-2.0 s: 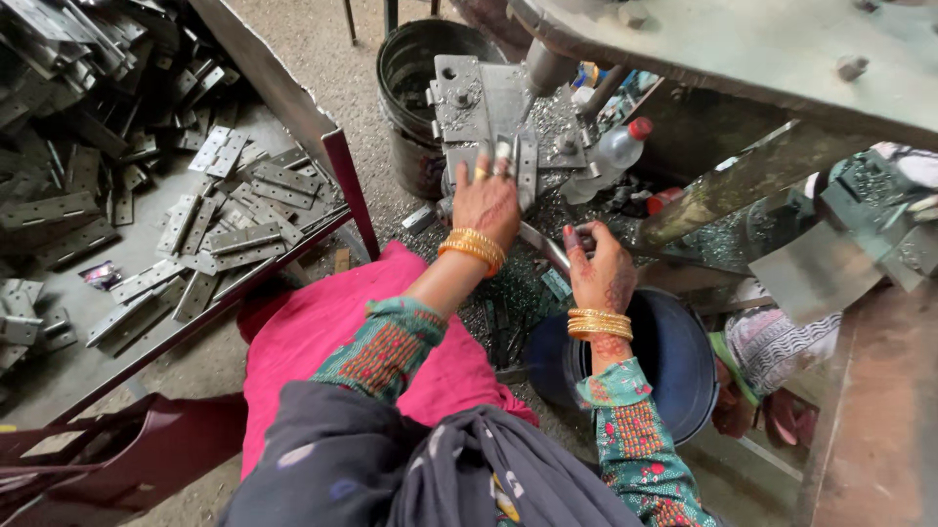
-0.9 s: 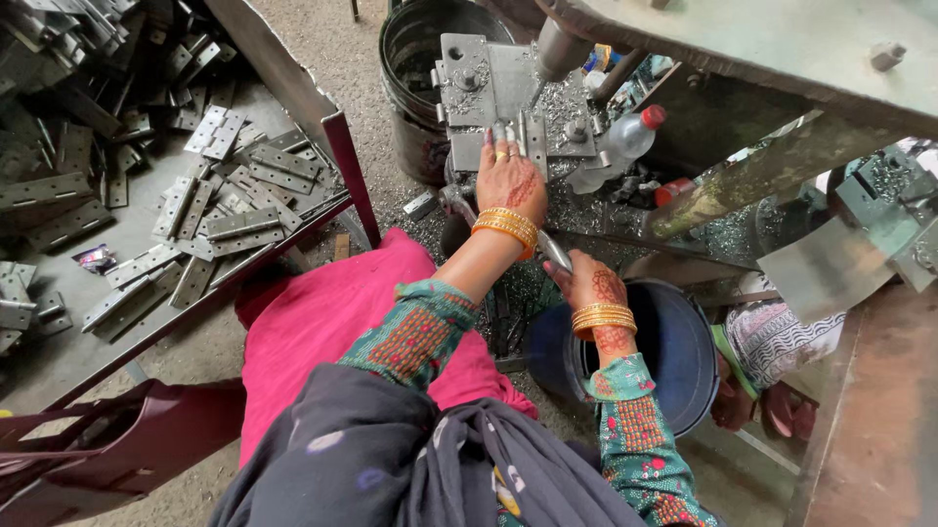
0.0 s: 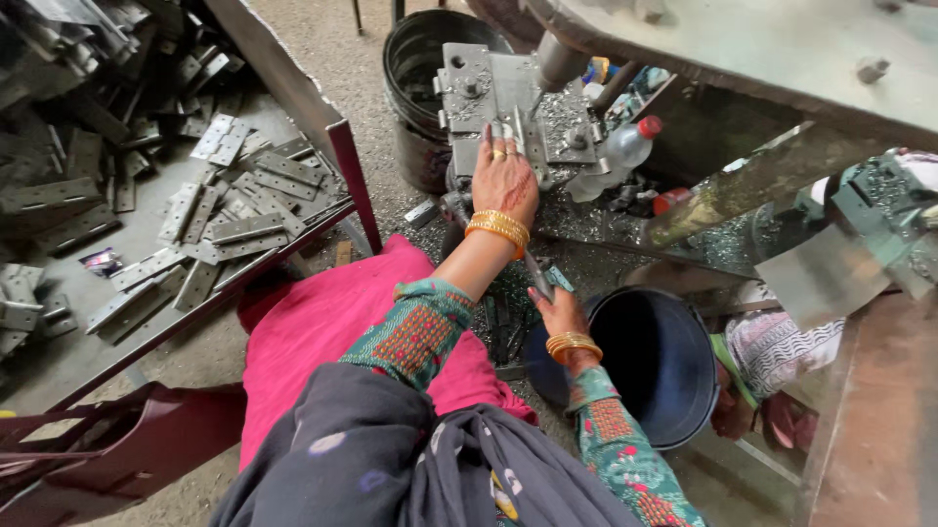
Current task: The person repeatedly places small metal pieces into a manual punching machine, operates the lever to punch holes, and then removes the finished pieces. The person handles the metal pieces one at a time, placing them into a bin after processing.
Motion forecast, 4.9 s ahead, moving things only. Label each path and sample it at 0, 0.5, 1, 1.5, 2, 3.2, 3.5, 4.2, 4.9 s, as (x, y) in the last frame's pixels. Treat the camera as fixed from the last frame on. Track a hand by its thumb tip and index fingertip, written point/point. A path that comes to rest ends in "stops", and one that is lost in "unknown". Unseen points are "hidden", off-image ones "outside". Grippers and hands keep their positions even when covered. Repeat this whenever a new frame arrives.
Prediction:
metal machine lever handle: (533, 272) (530, 265) (534, 251) (528, 254) (526, 256) (531, 237) (526, 229) (538, 235) (535, 243)
steel hinge: (520, 138) (509, 122) (505, 110) (502, 109) (498, 88) (499, 94) (499, 94) (499, 94) (502, 71)
steel hinge: (246, 230) (246, 230) (246, 230) (246, 230) (246, 230) (239, 240) (426, 173) (507, 150) (506, 130)
left hand: (522, 166)/(511, 150) (510, 154)/(503, 140) (508, 141)/(498, 140) (504, 154)/(492, 146) (507, 122)/(498, 107) (245, 247)/(245, 230) (417, 171)/(412, 141) (514, 172)/(509, 164) (513, 165)/(504, 155)
right hand: (531, 289)/(545, 298) (530, 284)/(547, 293) (542, 282)/(552, 287) (530, 283)/(547, 292) (531, 279)/(549, 285) (560, 226)/(579, 230) (552, 225)/(572, 229) (552, 248)/(571, 230) (539, 271)/(557, 277)

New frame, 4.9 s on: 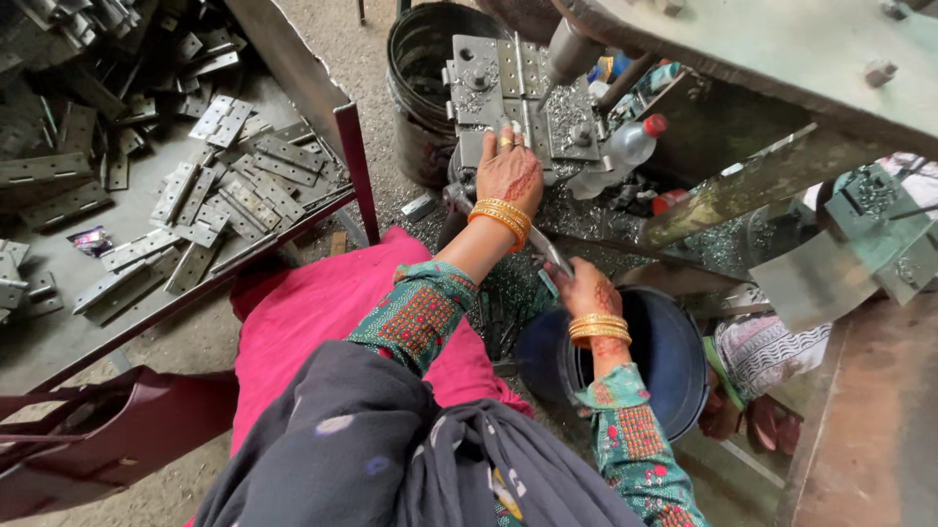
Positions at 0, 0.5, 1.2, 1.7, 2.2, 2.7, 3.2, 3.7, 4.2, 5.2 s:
metal machine lever handle: (541, 243) (541, 242) (527, 265) (527, 266) (543, 235) (542, 237) (546, 237) (534, 261) stops
steel hinge: (525, 127) (525, 122) (515, 99) (515, 83) (529, 157) (532, 142) (530, 139) (526, 135) (520, 130) (525, 86)
left hand: (524, 164)/(515, 153) (525, 152)/(516, 139) (516, 133)/(510, 121) (515, 122)/(510, 110) (519, 192)/(520, 169) (529, 173)/(529, 166) (530, 159)/(522, 143) (530, 163)/(520, 145) (522, 147)/(515, 132) (528, 122)/(522, 108)
right hand: (544, 271)/(561, 279) (546, 272)/(563, 280) (533, 284)/(544, 291) (531, 282)/(549, 283) (554, 255)/(574, 251) (553, 252)/(572, 251) (554, 259)/(573, 253) (539, 281)/(550, 285) (536, 290)/(549, 291) (533, 289)/(553, 296)

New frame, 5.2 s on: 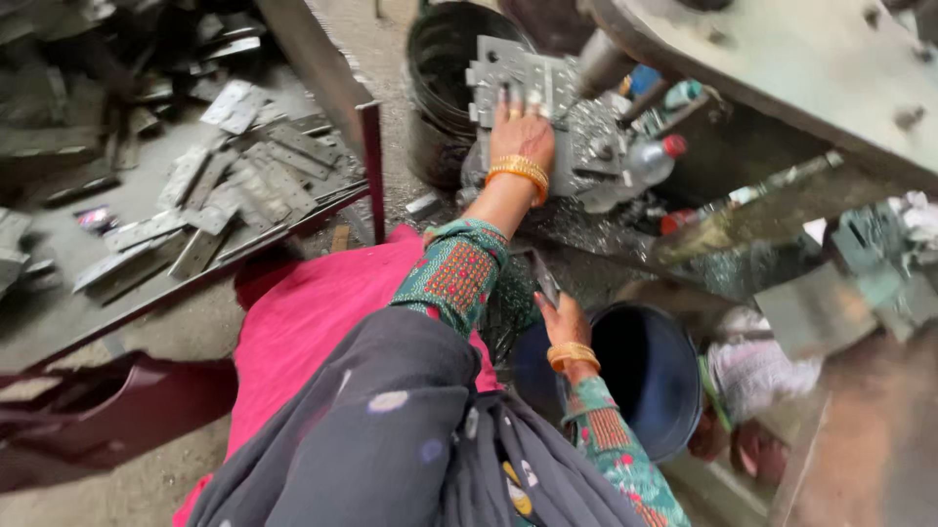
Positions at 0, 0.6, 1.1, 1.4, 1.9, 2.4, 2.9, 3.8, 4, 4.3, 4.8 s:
metal machine lever handle: (539, 269) (533, 241) (554, 229) (574, 241) (546, 234) (554, 237) (564, 229) (542, 268) (552, 247) (539, 267) (545, 255)
steel hinge: (545, 91) (541, 98) (541, 98) (541, 98) (541, 98) (541, 98) (541, 98) (536, 80) (545, 77) (539, 86) (537, 62)
steel hinge: hidden (248, 243) (423, 193) (537, 154) (332, 196) hidden hidden hidden hidden hidden hidden
steel hinge: (300, 143) (300, 143) (300, 143) (300, 143) (300, 143) (305, 145) (479, 171) (537, 141) (544, 139) (538, 147) (540, 121)
left hand: (545, 127)/(540, 113) (275, 256)/(260, 251) (410, 201)/(409, 178) (547, 164)/(545, 162) (340, 215)/(339, 197) (310, 175)/(305, 141) (447, 191)/(447, 174) (533, 170)/(534, 155) (533, 176)/(531, 162) (534, 166)/(530, 156) (530, 163)/(527, 155)
right hand: (539, 293)/(558, 302) (571, 248)/(592, 252) (577, 242)/(599, 240) (578, 246)/(599, 240) (576, 248)/(596, 250) (592, 254)/(608, 267) (587, 243)/(608, 247) (543, 288)/(558, 296) (556, 278)/(566, 283) (544, 288)/(553, 298) (553, 280)/(567, 288)

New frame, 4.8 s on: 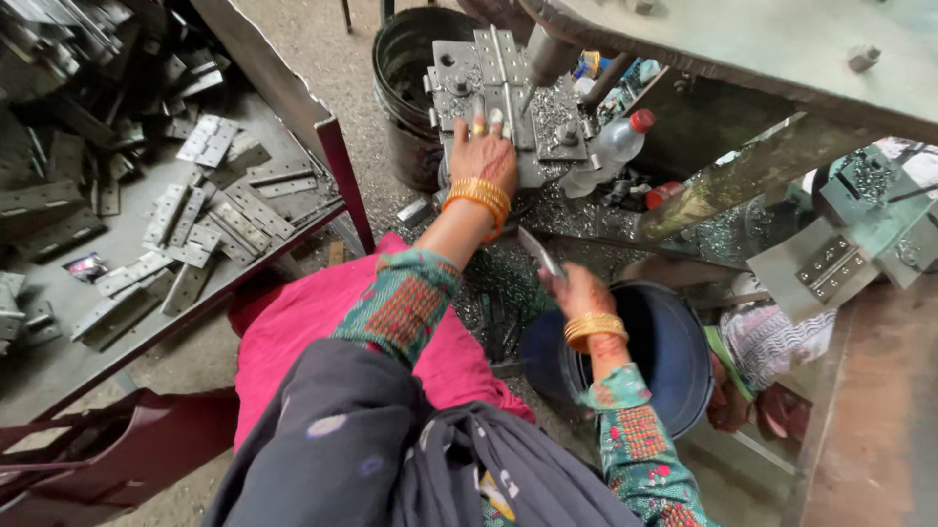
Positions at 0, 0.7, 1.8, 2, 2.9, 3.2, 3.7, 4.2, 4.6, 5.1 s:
metal machine lever handle: (533, 247) (522, 263) (540, 229) (539, 229) (537, 252) (540, 242) (538, 241) (534, 248) (526, 261) (531, 251)
steel hinge: (509, 114) (502, 82) (527, 172) (522, 155) (515, 121) (512, 129) (511, 115) (508, 113) (502, 106) (511, 92)
left hand: (505, 157)/(501, 150) (505, 115)/(500, 110) (509, 189)/(502, 174) (524, 178)/(514, 157) (514, 159)/(503, 147) (522, 167)/(509, 170) (517, 155)/(504, 153) (508, 143)/(497, 133) (503, 136)/(496, 126) (503, 137)/(496, 125)
right hand: (544, 272)/(560, 278) (524, 281)/(539, 287) (556, 222)/(573, 225) (556, 223)/(572, 226) (532, 277)/(548, 286) (541, 267)/(557, 275) (542, 269)/(557, 277) (544, 273)/(559, 276) (530, 284)/(548, 291) (537, 283)/(552, 286)

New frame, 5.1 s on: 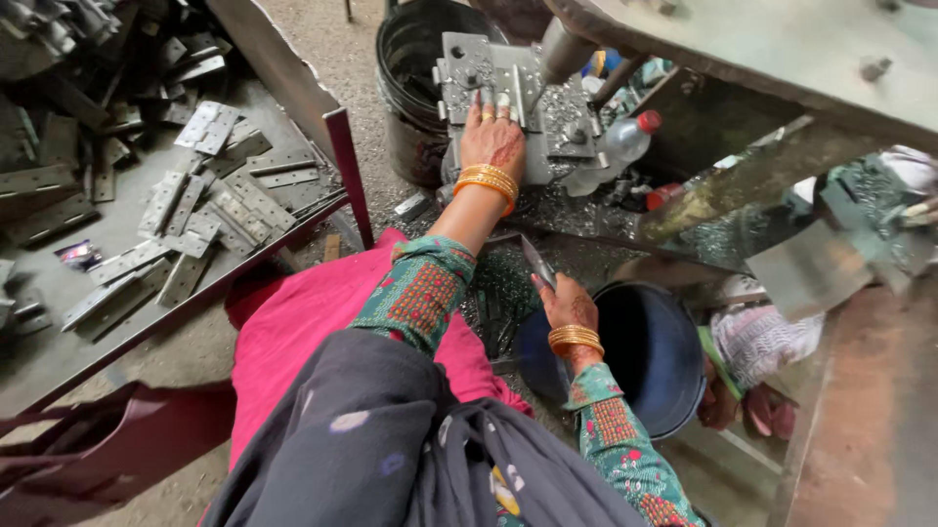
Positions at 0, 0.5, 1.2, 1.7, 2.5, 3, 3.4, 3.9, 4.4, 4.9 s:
steel hinge: (517, 97) (512, 105) (507, 102) (513, 107) (510, 104) (510, 109) (502, 108) (515, 102) (513, 67) (510, 78)
left hand: (507, 141)/(501, 128) (506, 143)/(504, 125) (502, 137)/(492, 110) (505, 139)/(499, 117) (504, 137)/(500, 120) (506, 144)/(501, 130) (504, 149)/(501, 130) (510, 147)/(505, 129) (508, 116)/(502, 101) (507, 120)/(503, 103)
right hand: (536, 287)/(550, 290) (532, 282)/(548, 289) (536, 274)/(550, 285) (543, 272)/(560, 274) (546, 272)/(565, 275) (538, 281)/(557, 289) (529, 290)/(546, 297) (527, 289)/(542, 294) (529, 280)/(550, 285) (535, 282)/(550, 283)

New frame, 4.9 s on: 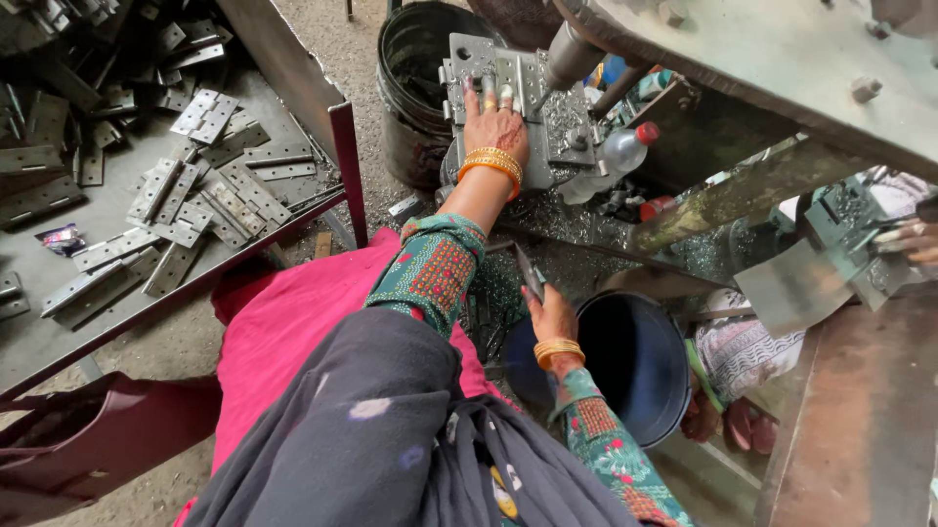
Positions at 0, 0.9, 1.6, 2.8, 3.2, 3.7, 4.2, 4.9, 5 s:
metal machine lever handle: (525, 265) (510, 227) (522, 233) (524, 266) (521, 266) (521, 266) (521, 261) (519, 266) (526, 254)
steel hinge: (519, 85) (505, 104) (505, 104) (514, 82) (514, 75) (510, 65) (507, 54) hidden hidden
steel hinge: hidden (194, 208) (245, 199) (518, 140) (518, 134) (517, 123) (514, 110) (514, 108) (516, 102)
left hand: (513, 124)/(510, 108) (244, 236)/(201, 191) (267, 213)/(266, 212) (519, 169)/(513, 157) (521, 167)/(515, 154) (516, 150)/(511, 136) (508, 135)/(504, 120) (507, 139)/(500, 131) (508, 136)/(503, 123)
right hand: (529, 284)/(543, 286) (543, 231)/(563, 240) (548, 234)/(568, 232) (527, 292)/(544, 299) (524, 287)/(539, 296) (525, 287)/(542, 292) (527, 281)/(544, 289) (522, 287)/(538, 293) (531, 281)/(549, 286)

